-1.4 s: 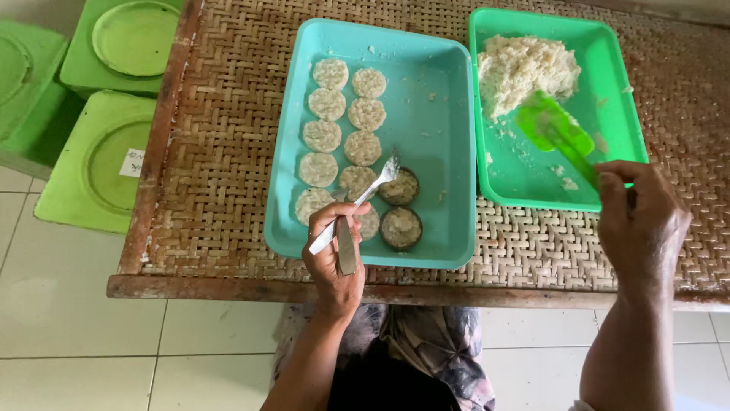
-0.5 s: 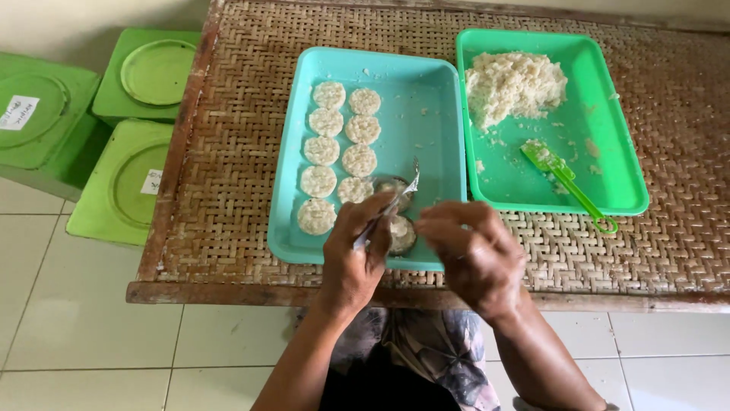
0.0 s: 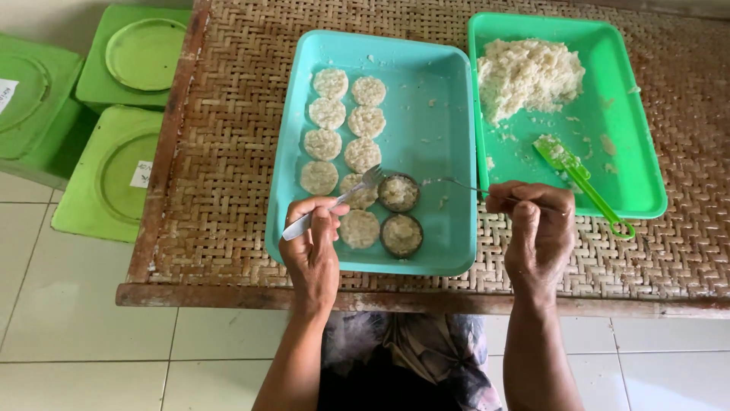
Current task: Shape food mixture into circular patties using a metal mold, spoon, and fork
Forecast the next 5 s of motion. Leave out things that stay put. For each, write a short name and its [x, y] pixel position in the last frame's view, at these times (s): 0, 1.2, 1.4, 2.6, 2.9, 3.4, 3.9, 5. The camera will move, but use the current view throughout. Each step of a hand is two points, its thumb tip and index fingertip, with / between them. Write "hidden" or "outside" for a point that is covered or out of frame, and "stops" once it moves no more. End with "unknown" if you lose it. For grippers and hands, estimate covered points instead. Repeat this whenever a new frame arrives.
darker metal fork: [493, 193] [459, 186] [452, 189] [455, 187] [443, 184] [442, 186] [454, 195] [468, 182]
left hand: [321, 207]/[335, 205] [337, 212]/[351, 211] stops
right hand: [530, 202]/[522, 194] [495, 169]/[488, 163] [482, 172]/[476, 168] [489, 171]/[481, 170] [476, 170]/[467, 171] [471, 172]/[463, 172] [494, 179]/[481, 178] [508, 172]/[495, 167]

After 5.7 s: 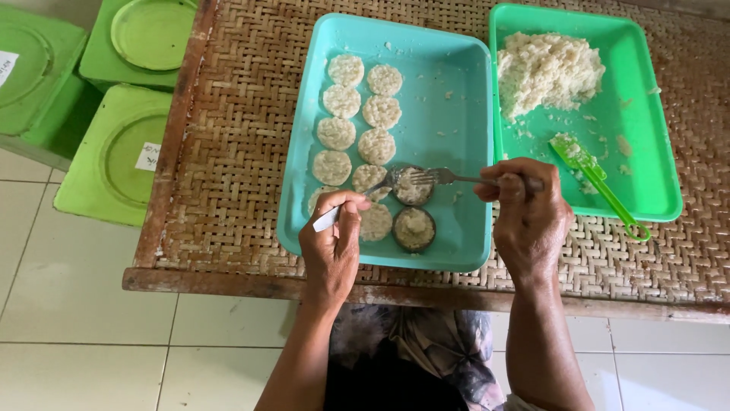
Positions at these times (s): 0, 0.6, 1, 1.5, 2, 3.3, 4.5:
darker metal fork: [476, 180] [460, 191] [459, 187] [468, 191] [484, 183] [483, 197] [465, 178]
right hand: [515, 169]/[500, 170] [494, 180]/[482, 180] [493, 177]/[482, 178] [506, 181]/[491, 182] [519, 174]/[504, 172] [511, 188]/[495, 188] [483, 179]/[473, 180]

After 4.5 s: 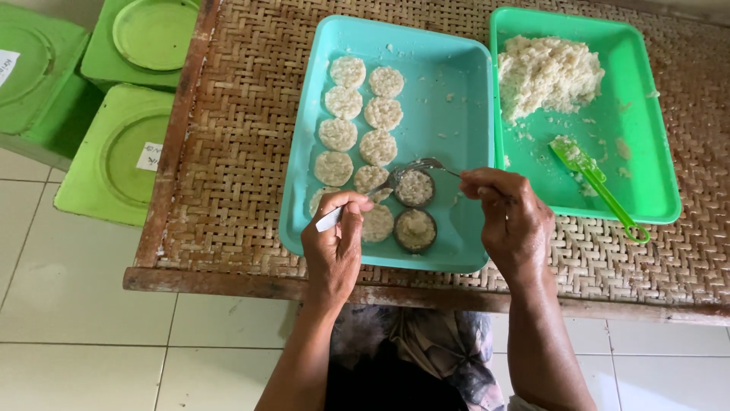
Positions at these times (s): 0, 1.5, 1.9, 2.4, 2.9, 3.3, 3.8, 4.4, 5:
shiny metal fork: [360, 199] [359, 252] [359, 255] [361, 257] [365, 258] [361, 258] [363, 256] [353, 255] [359, 254]
darker metal fork: [467, 178] [490, 238] [481, 230] [489, 239] [475, 248] [472, 233] [472, 231] [471, 246] [485, 236]
left hand: [352, 203]/[366, 202] [350, 262]/[362, 257] [354, 267]/[361, 260] [360, 264]/[367, 259] [360, 270]/[370, 263] [357, 267]/[364, 261] [359, 265]/[366, 258] [352, 264]/[358, 257] [356, 264]/[364, 259]
right hand: [485, 179]/[474, 180] [525, 235]/[520, 226] [512, 224]/[507, 216] [520, 235]/[515, 227] [502, 242]/[497, 236] [502, 227]/[497, 220] [501, 224]/[497, 218] [501, 242]/[497, 236] [517, 229]/[511, 223]

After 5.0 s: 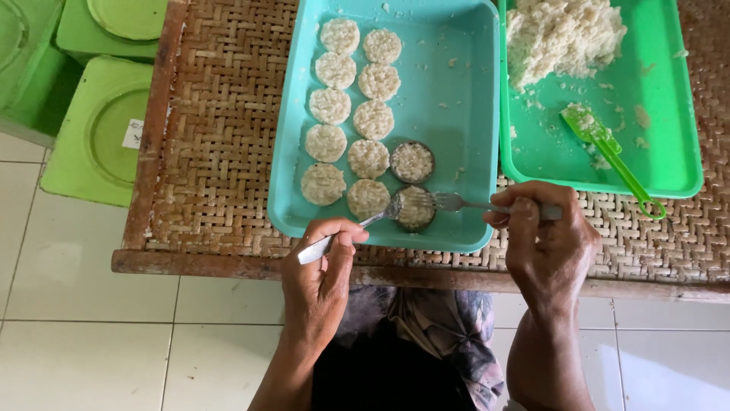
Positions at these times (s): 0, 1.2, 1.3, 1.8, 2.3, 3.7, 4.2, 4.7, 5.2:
shiny metal fork: [354, 228] [368, 233] [367, 235] [364, 239] [374, 241] [352, 201] [409, 155] [363, 149] [351, 152]
darker metal fork: [489, 207] [490, 211] [491, 213] [500, 216] [502, 202] [522, 183] [418, 164] [364, 169] [343, 173]
left hand: [350, 238]/[358, 233] [364, 240]/[371, 235] [362, 244]/[372, 238] [359, 250]/[369, 244] [373, 248]/[380, 245] [353, 206]/[359, 184] [437, 188]/[422, 151] [364, 160]/[368, 145] [350, 159]/[357, 154]
right hand: [525, 199]/[519, 193] [522, 208]/[514, 207] [524, 210]/[515, 207] [540, 218]/[534, 209] [533, 198]/[532, 192] [541, 221]/[560, 202] [417, 207]/[412, 177] [464, 209]/[461, 144] [453, 189]/[440, 182]

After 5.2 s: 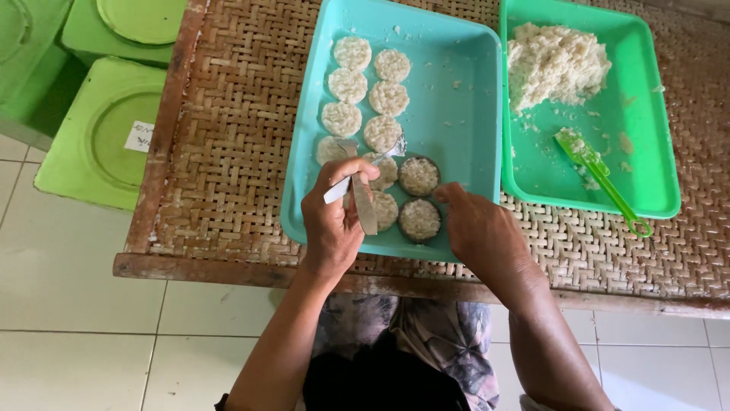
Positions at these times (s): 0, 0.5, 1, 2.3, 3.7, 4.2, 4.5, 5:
metal ring mold: [420, 220] [418, 221] [417, 221] [442, 156] [424, 128] stops
metal ring mold: [419, 176] [419, 176] [419, 176] [419, 176] [416, 174] [414, 173] [421, 173] [439, 80]
right hand: [453, 208]/[440, 201] [444, 206]/[436, 199] [443, 206]/[436, 201] [458, 146]/[457, 131] [400, 188]/[424, 155] [404, 187]/[423, 141] [435, 160]/[439, 149] [460, 70]/[462, 66]

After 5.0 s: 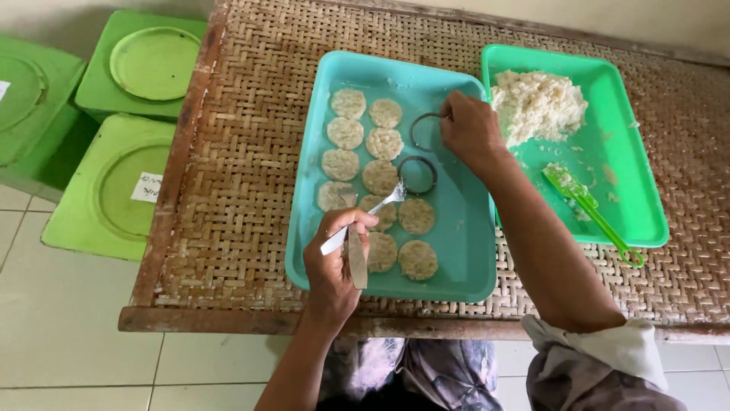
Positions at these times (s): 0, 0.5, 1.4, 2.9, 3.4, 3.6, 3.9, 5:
green plastic spatula: [591, 211] [591, 211] [582, 206] [583, 151] [565, 157] [559, 172] [566, 177] [487, 177]
shiny metal fork: [365, 218] [369, 215] [380, 215] [378, 215] [378, 214] [377, 214] [377, 213] [371, 217]
small scoop of white food mixture: hidden hidden hidden [515, 134] [512, 134] [508, 143] [514, 144] [427, 165]
left hand: [363, 226]/[373, 221] [365, 222]/[378, 219] [379, 227]/[385, 218] [374, 226]/[381, 219] [377, 226]/[383, 218] [375, 228]/[382, 218] [375, 228]/[383, 220] [366, 221]/[379, 221]
right hand: [447, 120]/[449, 116] [441, 127]/[437, 125] [594, 207]/[604, 210] [589, 164]/[592, 161] [570, 158]/[568, 164] [567, 171]/[553, 179] [572, 176]/[553, 189] [491, 175]/[511, 191]

